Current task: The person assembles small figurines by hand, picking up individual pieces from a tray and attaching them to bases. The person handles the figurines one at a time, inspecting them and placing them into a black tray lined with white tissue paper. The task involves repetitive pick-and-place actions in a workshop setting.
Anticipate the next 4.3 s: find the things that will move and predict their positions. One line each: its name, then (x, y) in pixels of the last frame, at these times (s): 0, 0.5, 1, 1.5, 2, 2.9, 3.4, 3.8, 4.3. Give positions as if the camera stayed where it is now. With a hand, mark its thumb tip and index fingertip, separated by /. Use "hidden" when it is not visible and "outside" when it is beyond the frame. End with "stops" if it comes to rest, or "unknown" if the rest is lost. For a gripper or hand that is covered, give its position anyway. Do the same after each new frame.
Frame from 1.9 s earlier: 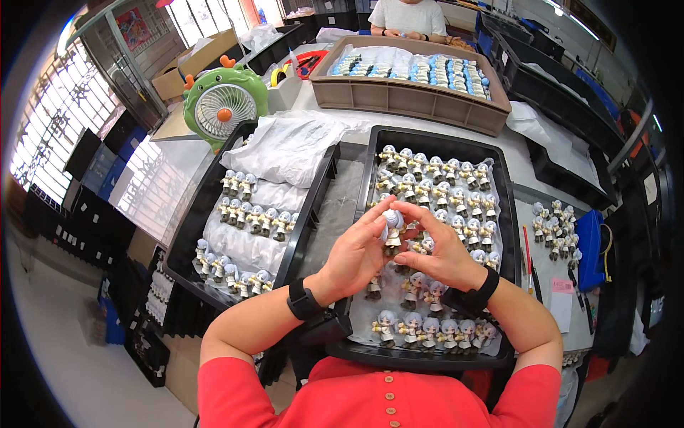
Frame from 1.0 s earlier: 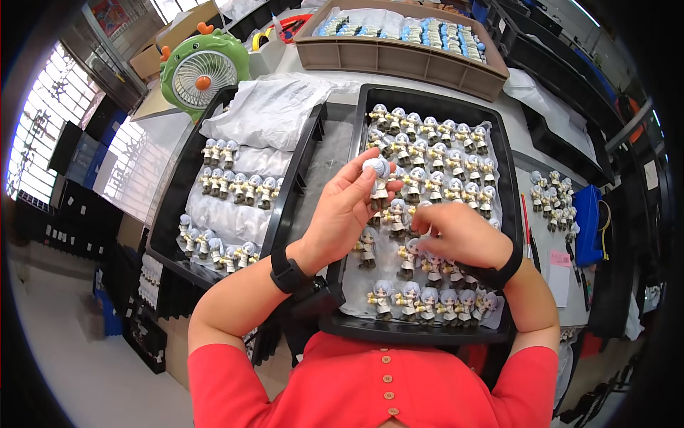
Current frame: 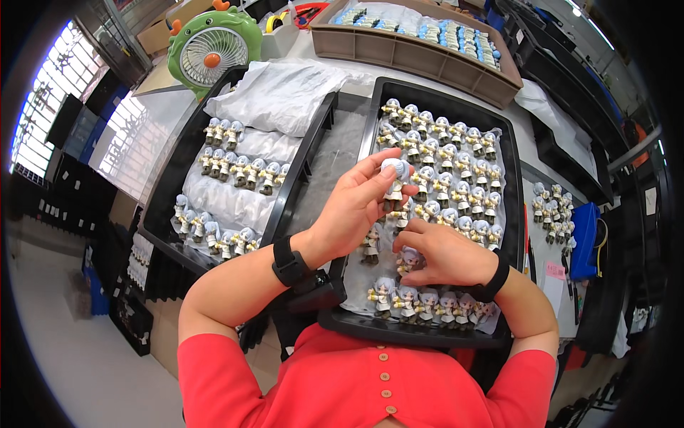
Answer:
white-haired figurine in white robe: (394, 182) (389, 174) (389, 173) (386, 171) (395, 181) (398, 185) (397, 185) (396, 181) (378, 176)
white-haired figurine in white robe: (408, 262) (413, 217) (418, 213) (422, 201) (431, 192) (429, 192) (428, 197) (427, 198) (422, 230)
left hand: (388, 167)/(399, 151) (380, 159)/(393, 144) (378, 158)/(390, 140) (374, 156)/(386, 139) (384, 164)/(397, 146) (385, 166)/(402, 152) (385, 164)/(399, 151) (383, 162)/(398, 151) (393, 159)/(396, 147)
right hand: (413, 274)/(403, 250) (426, 228)/(414, 183) (423, 219)/(414, 175) (430, 216)/(425, 174) (435, 200)/(432, 156) (432, 203)/(420, 164) (436, 207)/(420, 170) (437, 209)/(417, 170) (438, 229)/(413, 209)

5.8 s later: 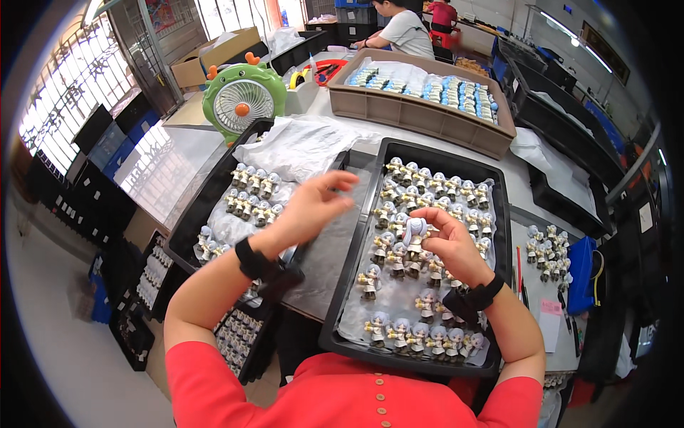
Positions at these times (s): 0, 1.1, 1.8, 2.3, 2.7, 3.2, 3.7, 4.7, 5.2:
white-haired figurine in white robe: (416, 238) (408, 234) (410, 232) (405, 235) (402, 233) (405, 242) (407, 235) stops
left hand: (349, 204)/(355, 181) (399, 235)/(397, 223) (406, 243)/(405, 219) (404, 251)/(408, 210) (399, 250)/(404, 210) (396, 250)/(407, 206) (402, 241)/(406, 206) (399, 239)/(410, 214) (395, 228)/(407, 208)
right hand: (425, 245)/(412, 216) (419, 242)/(408, 218) (406, 251)/(417, 206) (408, 252)/(416, 211) (410, 252)/(422, 231) (405, 254)/(419, 239) (406, 250)/(421, 233) (406, 252)/(413, 220) (421, 229)/(415, 212)

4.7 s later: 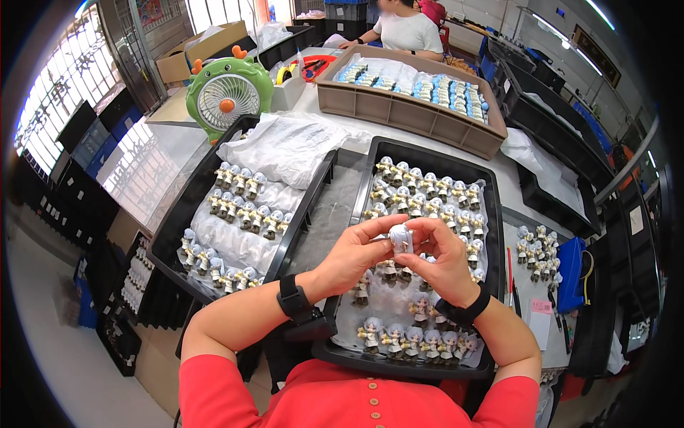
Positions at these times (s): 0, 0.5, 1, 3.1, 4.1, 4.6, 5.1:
white-haired figurine in white robe: (401, 240) (404, 236) (406, 239) (264, 168) (266, 182) (267, 188) (267, 188)
white-haired figurine in white robe: (361, 287) (361, 287) (361, 287) (361, 287) (361, 287) (356, 285) (393, 237)
left hand: (394, 244)/(405, 217) (390, 232)/(401, 211) (389, 230)/(401, 213) (271, 171)/(263, 161) (282, 173)/(277, 157) (388, 211)/(392, 198) (385, 221)/(390, 207)
right hand: (400, 256)/(409, 224) (416, 233)/(409, 215) (420, 227)/(409, 218) (413, 232)/(410, 219) (394, 278)/(391, 270) (363, 306)/(371, 273) (395, 262)/(400, 207)

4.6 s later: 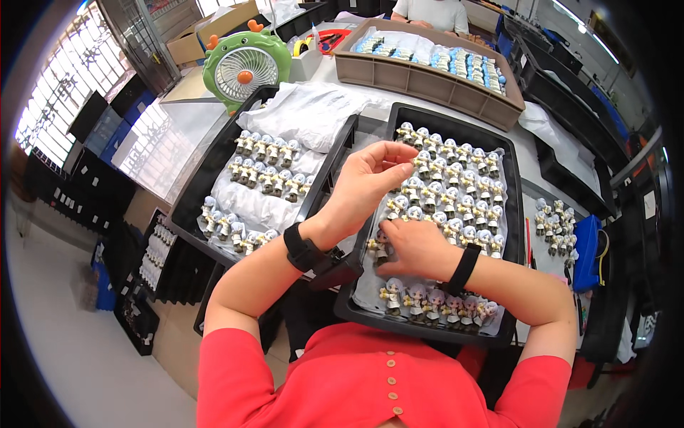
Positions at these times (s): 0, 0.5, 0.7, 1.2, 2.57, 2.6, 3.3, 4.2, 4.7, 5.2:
white-haired figurine in white robe: (379, 245) (419, 192) (425, 191) (421, 193) (423, 203) (423, 202) (417, 190) (418, 177) (369, 129) (310, 156)
left hand: (413, 167)/(417, 155) (409, 178)/(414, 166) (421, 203)/(416, 173) (413, 195)/(410, 178) (409, 179)/(439, 191) (408, 178)/(438, 191) (401, 173)/(426, 174) (404, 175)/(412, 157) (375, 138)/(366, 110) (309, 161)/(302, 149)
right hand: (385, 269)/(394, 235) (419, 221)/(424, 166) (421, 221)/(428, 166) (420, 225)/(427, 171) (408, 235)/(427, 178) (409, 235)/(427, 178) (415, 224)/(436, 200) (428, 204)/(434, 194) (430, 204)/(432, 178) (435, 194)/(433, 178)

